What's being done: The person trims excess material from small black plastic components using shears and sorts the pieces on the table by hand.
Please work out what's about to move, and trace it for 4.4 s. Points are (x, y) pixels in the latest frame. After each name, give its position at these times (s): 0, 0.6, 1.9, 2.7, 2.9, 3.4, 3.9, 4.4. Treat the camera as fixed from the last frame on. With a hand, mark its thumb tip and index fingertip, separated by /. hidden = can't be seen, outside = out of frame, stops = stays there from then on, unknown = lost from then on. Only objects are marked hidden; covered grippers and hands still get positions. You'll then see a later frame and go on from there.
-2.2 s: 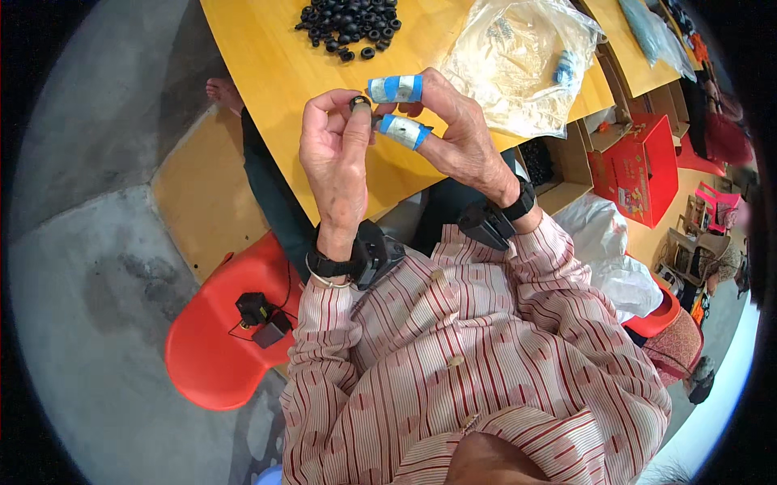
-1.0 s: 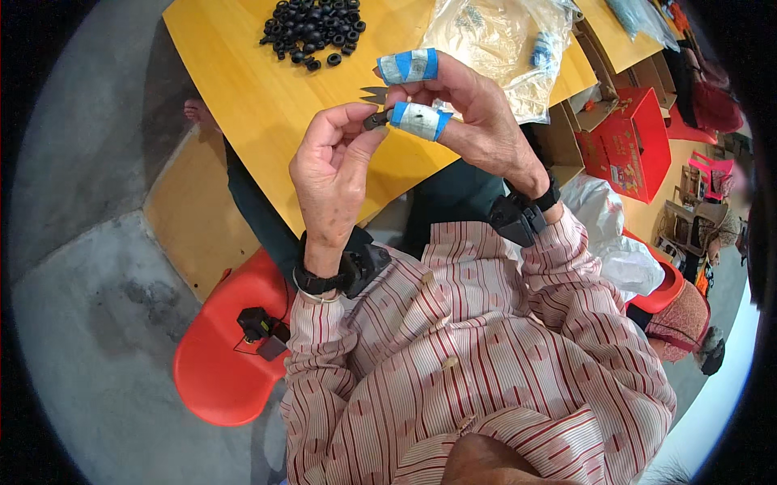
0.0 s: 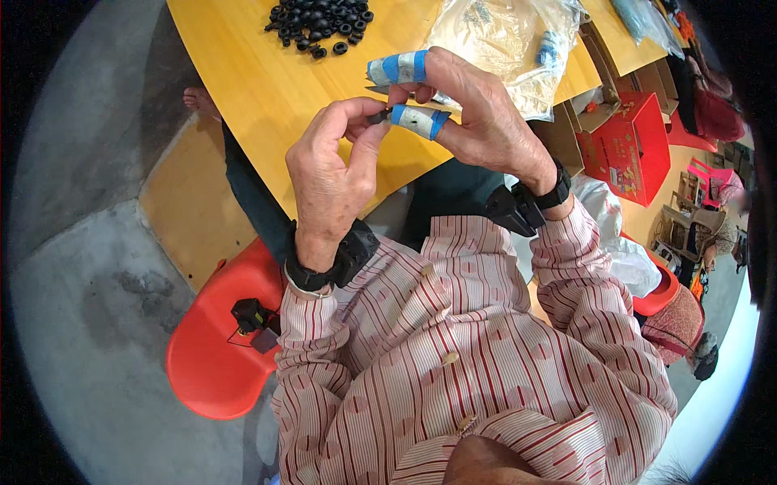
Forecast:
small black plastic cap: (375, 118) (375, 120) (373, 116) (386, 121) (389, 122) (397, 125) (398, 138) (396, 140)
left hand: (379, 124)/(373, 109) (380, 126)/(374, 110) (370, 129)/(372, 118) (385, 129)/(386, 125) (382, 122)/(385, 118) (418, 177)/(383, 80) (417, 182)/(410, 101) (412, 183)/(406, 107)
right hand: (409, 115)/(398, 87) (398, 120)/(384, 81) (400, 128)/(391, 99) (401, 143)/(401, 117) (398, 145)/(401, 112) (397, 146)/(409, 110) (398, 157)/(407, 121) (399, 158)/(407, 128)

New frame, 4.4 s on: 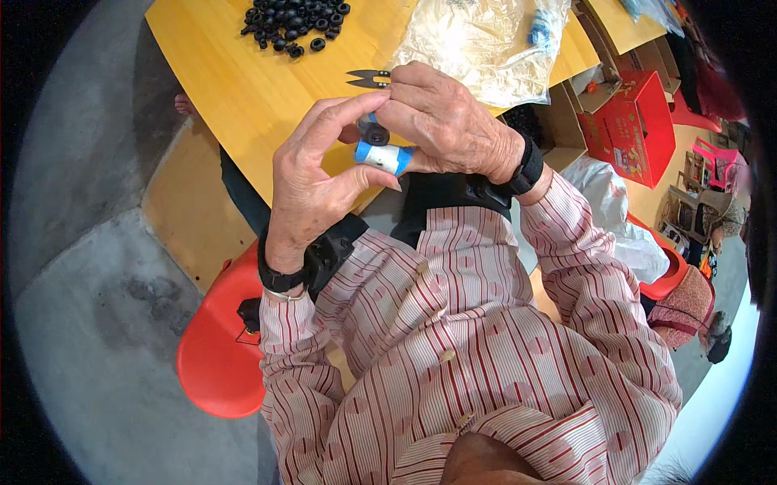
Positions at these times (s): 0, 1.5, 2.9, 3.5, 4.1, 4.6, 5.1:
small black plastic cap: hidden (295, 53) (348, 116) stops
left hand: (396, 178)/(382, 100) (293, 56)/(288, 52) (357, 122)/(352, 111) stops
right hand: (383, 152)/(387, 121) (572, 125)/(578, 110) (474, 18)/(477, 1) (473, 21)/(481, 5) (487, 30)/(493, 11) (489, 29)/(491, 12) (480, 23)/(476, 8)

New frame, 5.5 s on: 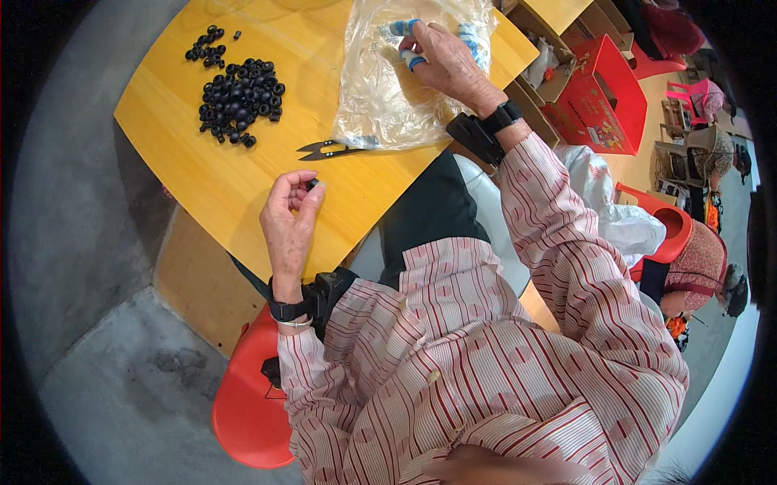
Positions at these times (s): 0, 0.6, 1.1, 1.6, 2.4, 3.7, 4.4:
small black plastic cap: (312, 184) (312, 184) (308, 185) (306, 186) (307, 205) (313, 249) hidden
left hand: (319, 188)/(313, 178) (319, 189)/(312, 180) (315, 186)/(306, 179) (313, 188)/(306, 179) (315, 207)/(308, 198) (300, 256)/(313, 243) (328, 250)/(335, 239)
right hand: (413, 57)/(413, 44) (441, 60)/(430, 42) (450, 72)/(432, 57) (450, 75)/(440, 63) (430, 69)/(420, 55) (345, 235)/(317, 208) (356, 254)/(329, 244)

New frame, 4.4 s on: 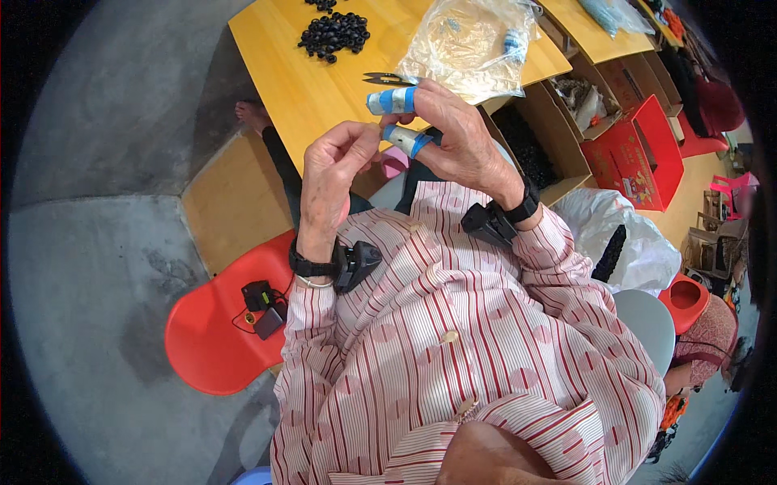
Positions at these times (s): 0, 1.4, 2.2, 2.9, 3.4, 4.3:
small black plastic cap: hidden (366, 151) (369, 150) (352, 149) (342, 149) (331, 136)
left hand: (373, 134)/(381, 133) (369, 164)/(366, 132) (368, 165)/(367, 137) (357, 160)/(359, 144) (342, 155)/(344, 143) (332, 142)/(333, 132)
right hand: (397, 137)/(382, 104) (403, 144)/(397, 122) (416, 145)/(386, 120) (380, 168)/(355, 152) (381, 51)/(370, 39) (368, 60)/(352, 45)

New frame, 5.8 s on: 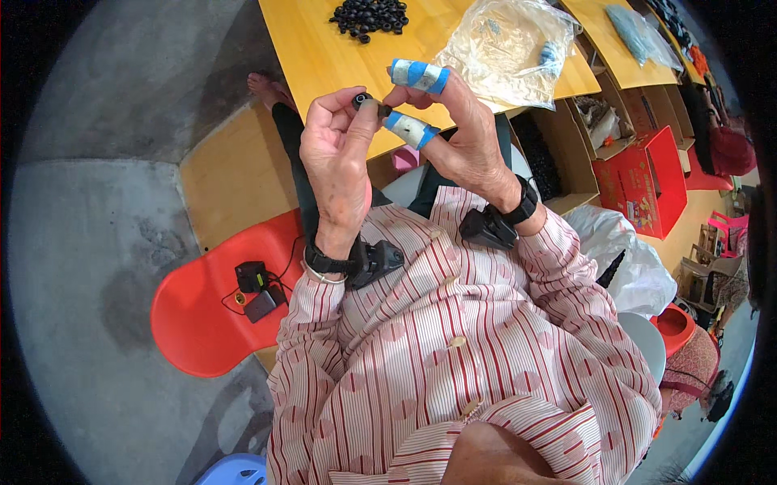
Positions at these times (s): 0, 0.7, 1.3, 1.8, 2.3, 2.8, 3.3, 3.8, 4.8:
small black plastic cap: (362, 101) (398, 117) (402, 118) (402, 122) (399, 119) (404, 116) (411, 116) (425, 120) (434, 136)
small black plastic ring: (384, 110) (410, 107) (410, 108) (409, 115) hidden hidden hidden hidden hidden
left hand: (367, 107)/(360, 90) (401, 128)/(398, 106) (409, 126)/(404, 110) (409, 129)/(403, 114) (402, 129)/(401, 114) (400, 128)/(406, 116) (406, 126)/(415, 116) (420, 128)/(427, 120) (430, 161)/(407, 104)
right hand: (396, 124)/(395, 70) (424, 112)/(415, 61) (422, 111)/(407, 69) (422, 119)/(402, 80) (424, 118)/(406, 98) (426, 119)/(409, 90) (433, 143)/(418, 90) (445, 134)/(421, 94) (437, 146)/(443, 116)

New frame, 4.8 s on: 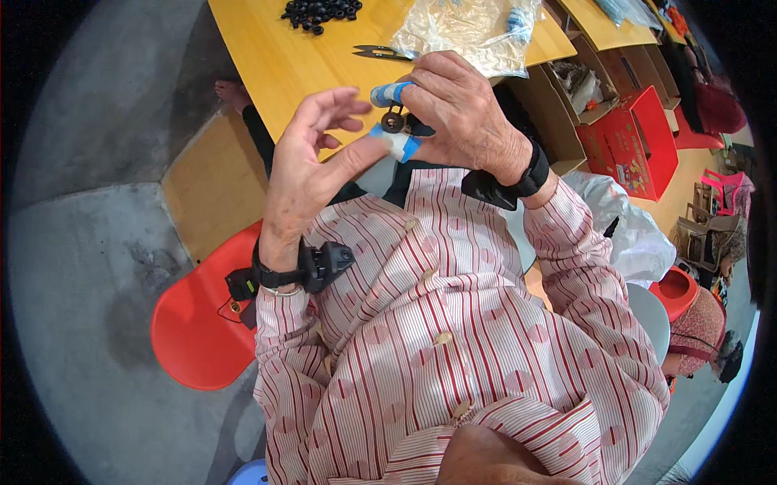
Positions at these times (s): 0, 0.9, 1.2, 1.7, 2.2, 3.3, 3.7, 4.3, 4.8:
small black plastic cap: (392, 122) (393, 134) (397, 132) (403, 131) (415, 122) hidden hidden hidden hidden
left hand: (386, 151)/(359, 93) (411, 176)/(394, 99) (411, 176)/(396, 104) (419, 174)/(405, 97) (426, 158)/(416, 95) (290, 32)/(288, 28) (308, 46)/(300, 41) (340, 79)/(340, 84) (334, 77)/(349, 75)
right hand: (398, 132)/(398, 100) (394, 152)/(397, 118) (396, 156)/(399, 120) (405, 146)/(410, 114) (417, 137)/(421, 110) (559, 131)/(561, 121) (564, 90)/(567, 82) (461, 18)/(456, 6) (455, 17)/(455, 7)

